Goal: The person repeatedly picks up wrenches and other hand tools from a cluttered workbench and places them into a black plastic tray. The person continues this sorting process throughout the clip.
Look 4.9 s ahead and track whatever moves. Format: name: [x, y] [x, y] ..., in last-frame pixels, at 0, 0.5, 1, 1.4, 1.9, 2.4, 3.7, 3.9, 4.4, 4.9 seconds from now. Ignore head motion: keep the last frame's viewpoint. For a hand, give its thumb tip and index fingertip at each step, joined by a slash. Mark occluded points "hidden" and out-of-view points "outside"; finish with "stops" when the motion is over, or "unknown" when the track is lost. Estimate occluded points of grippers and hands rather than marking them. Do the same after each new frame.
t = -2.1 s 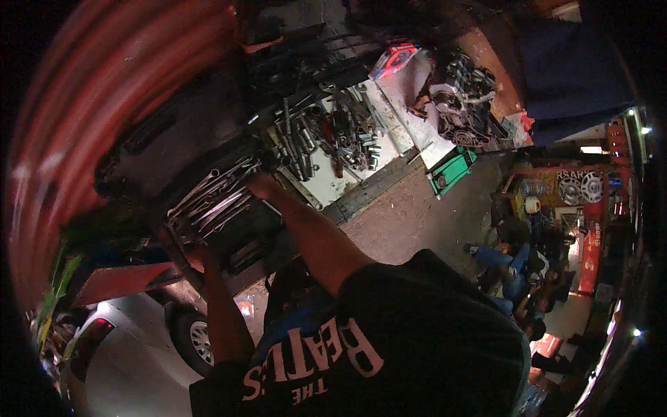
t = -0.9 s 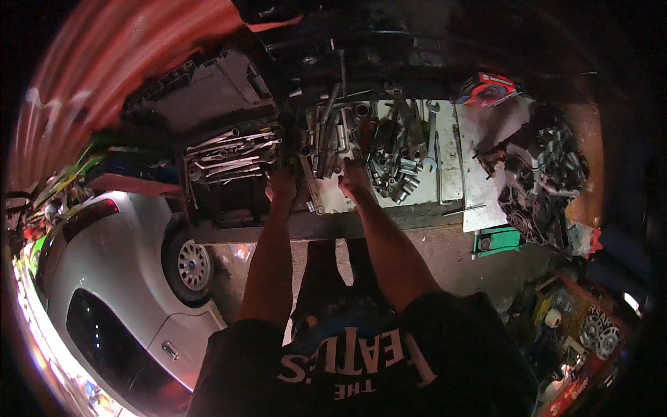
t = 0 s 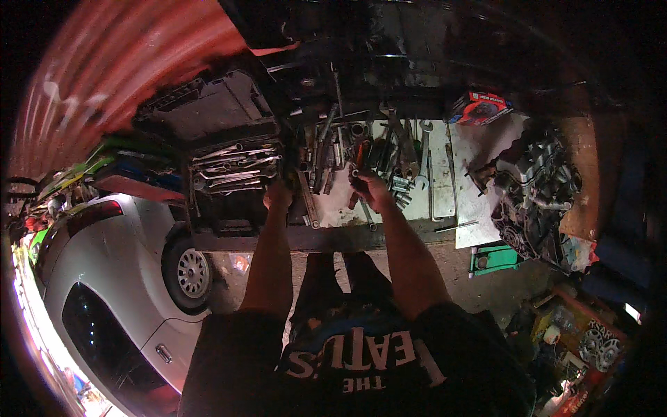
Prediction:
handful of metal sockets: [355, 177] [357, 173] [356, 169] [309, 178] [292, 168] [284, 155] hidden hidden hidden hidden
left hand: [289, 188]/[283, 186] [349, 176]/[351, 155] [336, 169]/[336, 158] [294, 182]/[291, 168] [262, 218]/[254, 203] [263, 222]/[255, 209] [299, 184]/[281, 169] [301, 184]/[281, 169] [297, 193]/[273, 173] [301, 195]/[275, 174]
right hand: [358, 174]/[354, 171] [363, 165]/[359, 163] [355, 160]/[347, 160] [307, 172]/[305, 168] [291, 166]/[291, 162] [276, 156]/[286, 155] [340, 169]/[345, 165] [360, 170]/[364, 166] [373, 164]/[379, 164] [385, 169]/[394, 166]

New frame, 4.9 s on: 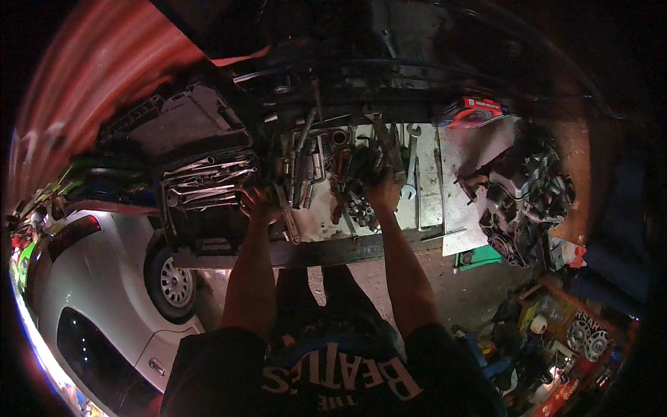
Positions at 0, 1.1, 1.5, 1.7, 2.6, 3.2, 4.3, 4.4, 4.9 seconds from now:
orange-handled pliers: [343, 164] [373, 155] [381, 164] stops
handful of small chrome sockets: hidden hidden hidden hidden hidden [346, 157] [345, 164] [348, 165] [360, 165]
right hand: [370, 177]/[379, 173] [386, 164]/[391, 154] [389, 168]/[399, 158] [352, 180]/[358, 168] [330, 190]/[336, 173] [342, 162]/[346, 161] [351, 152]/[348, 151] [360, 155]/[353, 154] [373, 160]/[363, 160]

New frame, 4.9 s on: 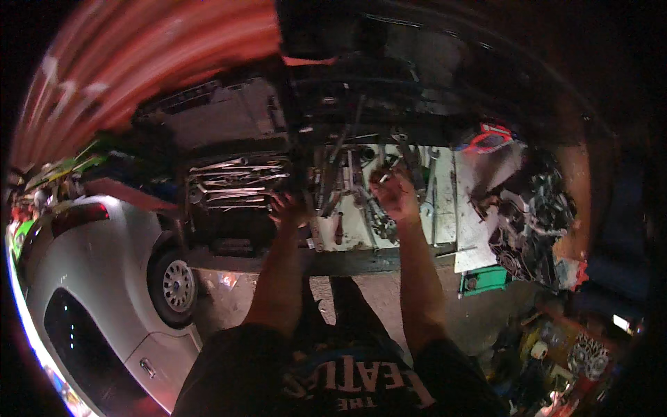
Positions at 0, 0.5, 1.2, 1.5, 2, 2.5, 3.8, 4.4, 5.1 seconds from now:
handful of small chrome sockets: [385, 177] [338, 180] [286, 186] hidden hidden hidden hidden hidden hidden
left hand: [311, 211]/[284, 190] [305, 207]/[286, 187] [254, 225]/[252, 221] [253, 205]/[248, 187] [254, 200]/[249, 184] [265, 202]/[257, 185] [291, 199]/[285, 195] stops
right hand: [397, 173]/[388, 173] [345, 177]/[342, 165] [275, 187]/[289, 186] [278, 185]/[288, 185] [281, 178]/[281, 163] [284, 190]/[294, 178] [302, 153]/[306, 148] [301, 148]/[307, 141] [312, 152]/[316, 144]

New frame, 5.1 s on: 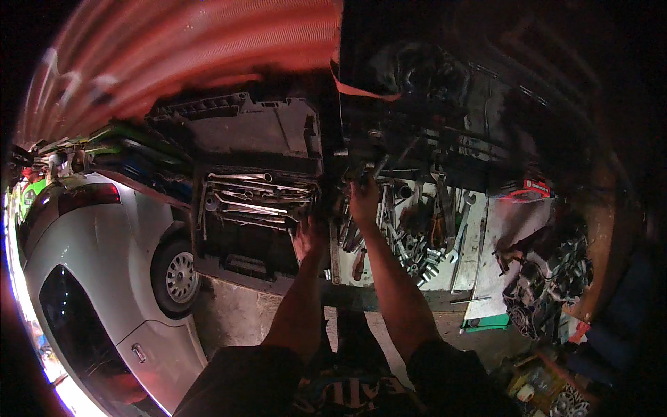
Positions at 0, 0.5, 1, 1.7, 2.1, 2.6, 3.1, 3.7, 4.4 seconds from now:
steel sockets: [361, 175] [353, 232] [346, 241] [298, 238] hidden hidden hidden hidden hidden
left hand: [318, 225]/[312, 217] [326, 219]/[318, 212] [309, 239]/[304, 226] [250, 248]/[248, 240] [255, 254]/[251, 253] [251, 256]/[246, 250] [250, 262]/[249, 252] [251, 256]/[249, 246] [265, 220]/[268, 193]
right hand: [352, 180]/[358, 171] [366, 208]/[359, 206] [360, 232]/[353, 228] [292, 225]/[291, 224] [294, 242]/[300, 233] [294, 240]/[301, 235] [300, 240]/[297, 236] [308, 224]/[312, 220] [322, 210]/[333, 212]

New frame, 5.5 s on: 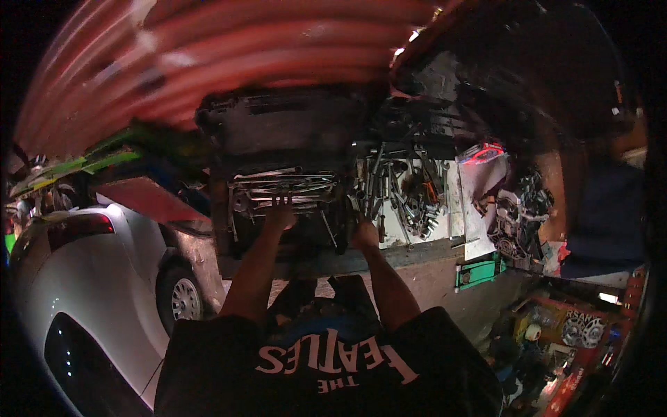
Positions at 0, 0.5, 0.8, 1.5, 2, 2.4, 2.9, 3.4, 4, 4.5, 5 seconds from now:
orange-handled pliers: [430, 188] [430, 188] [430, 188] [430, 188] [430, 188] [430, 188] [430, 188] [430, 188] [429, 183] [465, 181] [469, 196]
short dark metal socket: hidden [381, 217] [404, 216] [422, 224] [415, 229] [415, 226] [420, 225] hidden hidden hidden hidden
left hand: [292, 216]/[288, 193] [329, 209]/[324, 202] [329, 216]/[322, 209] [325, 218]/[319, 216] [333, 216]/[323, 215] [330, 219]/[321, 218] [329, 221]/[322, 217] [331, 217]/[323, 217] [328, 221]/[322, 218] stops
right hand: [354, 227]/[359, 216] [383, 226]/[380, 218] [405, 224]/[403, 215] [416, 229]/[429, 222] [412, 230]/[422, 222] [415, 226]/[422, 222] [424, 228]/[431, 219] [412, 218]/[413, 207] [412, 193]/[422, 181] [448, 186]/[449, 184] [435, 193]/[442, 187]

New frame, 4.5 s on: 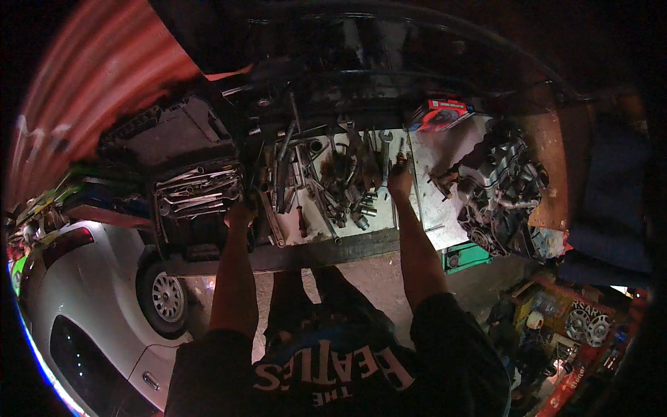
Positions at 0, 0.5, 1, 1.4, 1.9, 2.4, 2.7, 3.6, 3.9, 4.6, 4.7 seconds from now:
orange-handled pliers: [401, 161] [403, 182] stops
large adjustable wrench: [356, 144] [356, 144] [357, 145] [397, 155] [401, 161] stops
rusty locking pliers: [371, 162] [371, 162] [371, 162] [371, 162] [371, 162] [365, 155] [366, 157] [387, 153] stops
right hand: [393, 167]/[397, 164] [375, 177]/[387, 168] [362, 163]/[373, 160] [397, 182]/[407, 177] [403, 189]/[408, 187] [359, 165]/[368, 154] [364, 168]/[371, 168] [394, 160]/[403, 156] [361, 163]/[366, 161] [368, 154]/[377, 153] [363, 155]/[370, 153]

